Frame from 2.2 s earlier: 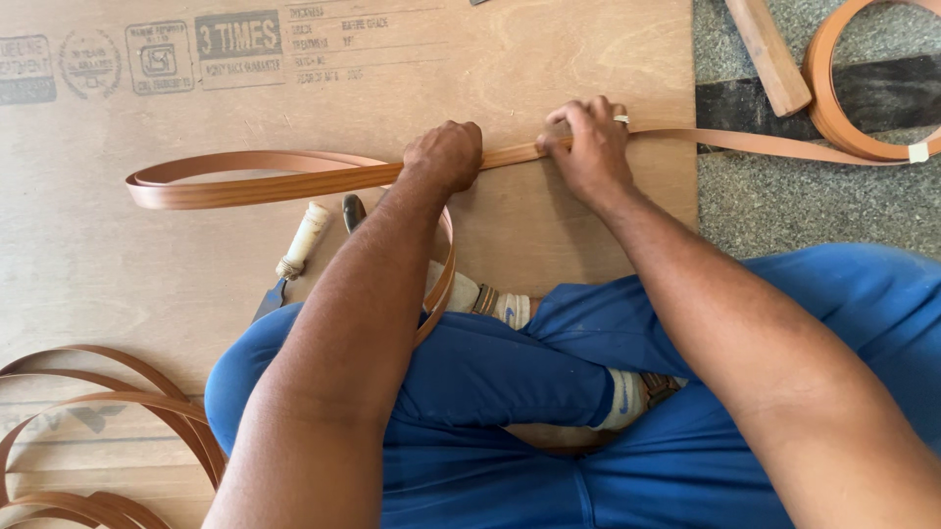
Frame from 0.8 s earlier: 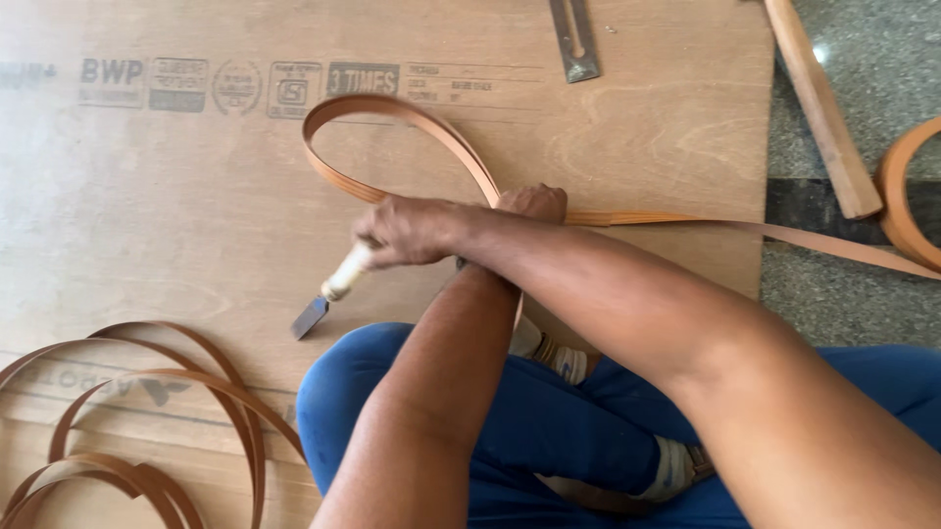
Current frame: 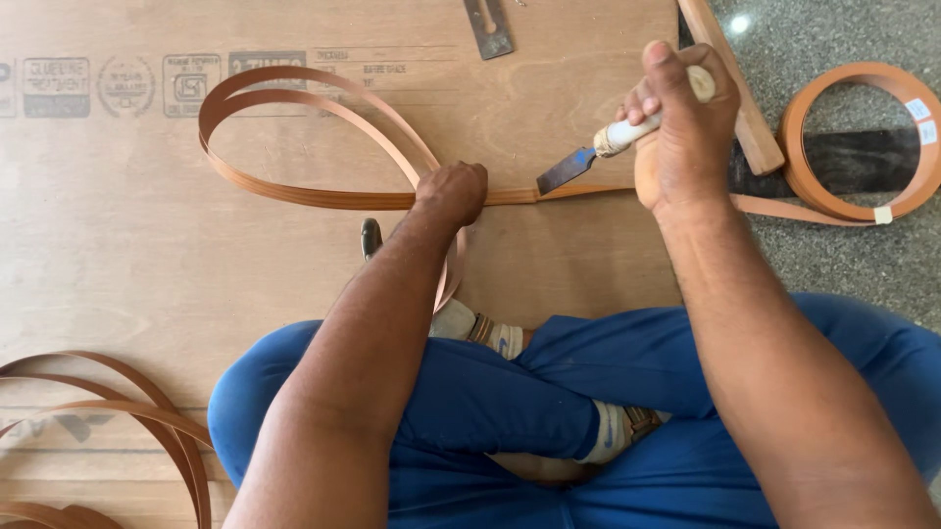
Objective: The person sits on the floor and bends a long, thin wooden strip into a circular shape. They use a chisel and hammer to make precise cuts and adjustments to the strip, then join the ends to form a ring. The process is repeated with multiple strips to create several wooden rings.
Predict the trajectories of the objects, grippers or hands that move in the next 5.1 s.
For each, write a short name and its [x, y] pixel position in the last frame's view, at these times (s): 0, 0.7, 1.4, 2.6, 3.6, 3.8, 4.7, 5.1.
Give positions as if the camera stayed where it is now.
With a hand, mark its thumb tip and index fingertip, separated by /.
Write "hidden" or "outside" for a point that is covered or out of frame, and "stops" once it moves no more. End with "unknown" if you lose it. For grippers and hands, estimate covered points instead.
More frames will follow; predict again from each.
white-handled chisel: [617, 137] [600, 144] [575, 170] [548, 244] [632, 163] [643, 172] [587, 141] [581, 139]
curled thin wooden strip: [222, 91] [225, 81] [225, 85] [232, 85] [232, 79] stops
left hand: [465, 193]/[472, 188] [471, 193]/[478, 183] [473, 188]/[481, 183] [507, 206]/[516, 186] [510, 212]/[512, 196] [509, 212]/[512, 196] [514, 216]/[515, 204] [516, 215]/[516, 204]
right hand: [661, 52]/[672, 87] [620, 85]/[624, 111] [579, 199]/[575, 167] [545, 245]/[536, 187] [615, 148]/[628, 135] [626, 133]/[648, 133] [573, 90]/[593, 122] [563, 99]/[582, 132]

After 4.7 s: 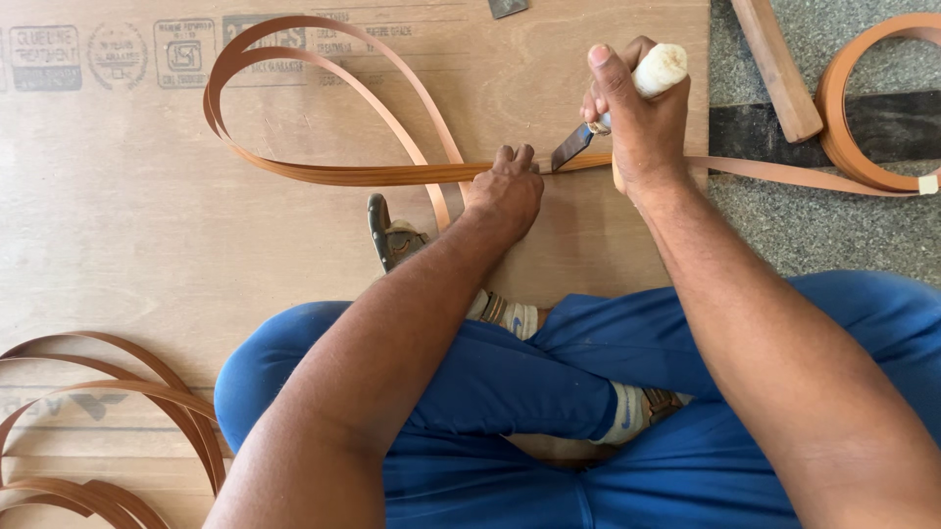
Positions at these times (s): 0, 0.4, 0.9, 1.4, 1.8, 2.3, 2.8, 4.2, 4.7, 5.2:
white-handled chisel: [610, 115] [604, 112] [598, 114] [596, 115] [598, 114] [580, 154] [608, 177] [576, 119] [589, 122] [586, 121]
wooden-handled hammer: [772, 62] [772, 62] [772, 62] [772, 62] [772, 62] [772, 62] outside [477, 106] [494, 98] [489, 92]
curled thin wooden strip: [228, 50] [230, 50] [230, 49] [225, 48] [247, 51] [244, 62] stops
left hand: [527, 195]/[528, 181] [530, 193]/[529, 181] [529, 194]/[529, 181] [530, 192]/[529, 183] [531, 174]/[537, 163] [692, 10]/outside [792, 40]/[751, 27] [392, 218]/[369, 185] [410, 202]/[382, 172] [405, 197]/[371, 166]
right hand: [597, 57]/[616, 92] [585, 68]/[604, 104] [582, 71]/[600, 104] [567, 94]/[580, 119] [548, 96]/[576, 126] [540, 135]/[561, 157] [555, 158]/[582, 174] [533, 120]/[551, 139] [552, 105]/[565, 120] [545, 102]/[561, 120]

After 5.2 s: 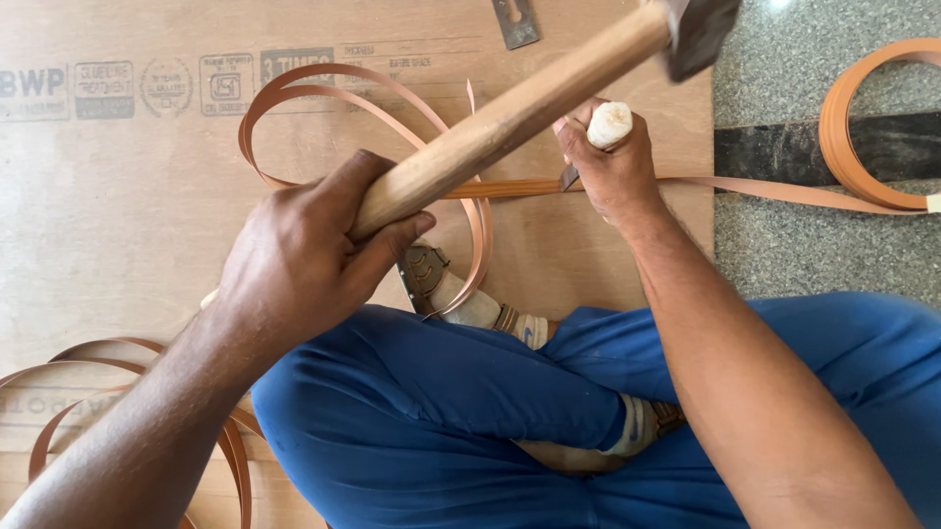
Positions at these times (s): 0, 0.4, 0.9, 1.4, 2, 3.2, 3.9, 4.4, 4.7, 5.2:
white-handled chisel: [597, 144] [594, 146] [598, 146] [591, 148] [602, 148] [714, 128] [636, 184] [656, 183] stops
wooden-handled hammer: [500, 129] [462, 168] [470, 166] [471, 188] [454, 160] [646, 148] [634, 172] stops
curled thin wooden strip: [251, 121] [251, 121] [251, 121] [251, 121] [251, 121] [251, 121] [297, 133] [380, 77] [393, 86] [312, 128]
curled thin wooden strip: [269, 88] [269, 88] [269, 88] [269, 88] [269, 88] [269, 88] [285, 140] [356, 95] [370, 115] [427, 220]
left hand: [422, 223]/[391, 193] [410, 220]/[376, 201] [432, 216]/[392, 204] [433, 233]/[402, 203] [420, 228]/[388, 200] [656, 171]/[640, 158] [455, 166]/[454, 158] [566, 147]/[562, 151] [569, 157]/[543, 151] [233, 241]/[234, 238]
right hand: [557, 126]/[572, 143] [555, 129]/[569, 149] [559, 124]/[576, 144] [557, 130]/[562, 136] [572, 123]/[589, 142] [769, 58]/[750, 62] [613, 154]/[644, 114] [597, 124]/[574, 118] [619, 116]/[605, 122] [692, 95]/[682, 100]

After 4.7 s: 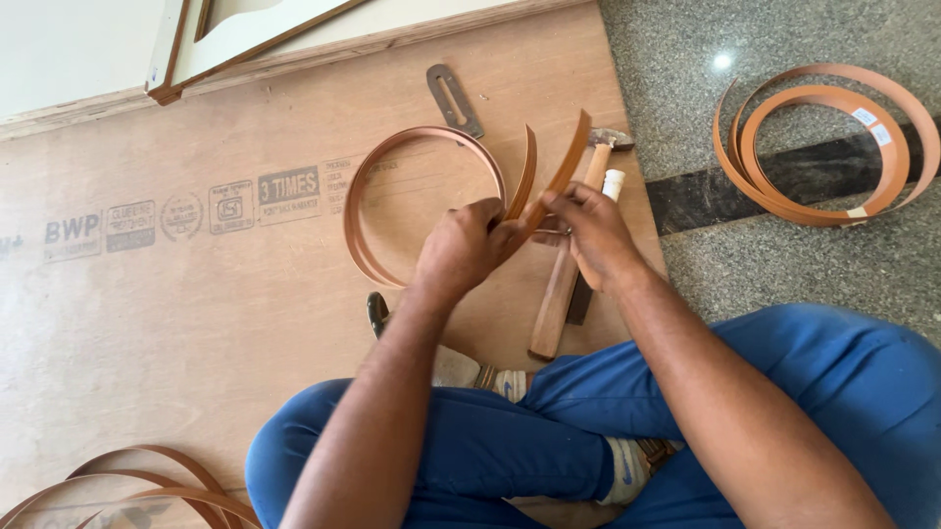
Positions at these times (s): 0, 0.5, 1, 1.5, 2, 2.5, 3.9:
curled thin wooden strip: [357, 191] [311, 227] [123, 478] [89, 487] hidden hidden hidden
curled thin wooden strip: [348, 213] [403, 287] [390, 276] [396, 264] [513, 160] [455, 158] [464, 135]
left hand: [516, 229]/[495, 226] [242, 330]/[243, 328] [202, 505]/[210, 523] [229, 405]/[203, 429] [543, 268]/[539, 263] [513, 259]/[506, 235] [517, 263]/[524, 225]
right hand: [553, 192]/[545, 198] [615, 169]/[609, 173] [617, 173]/[606, 176] [589, 174]/[573, 183] [607, 141]/[593, 144] [681, 177]/[685, 172] [777, 176]/[771, 170]

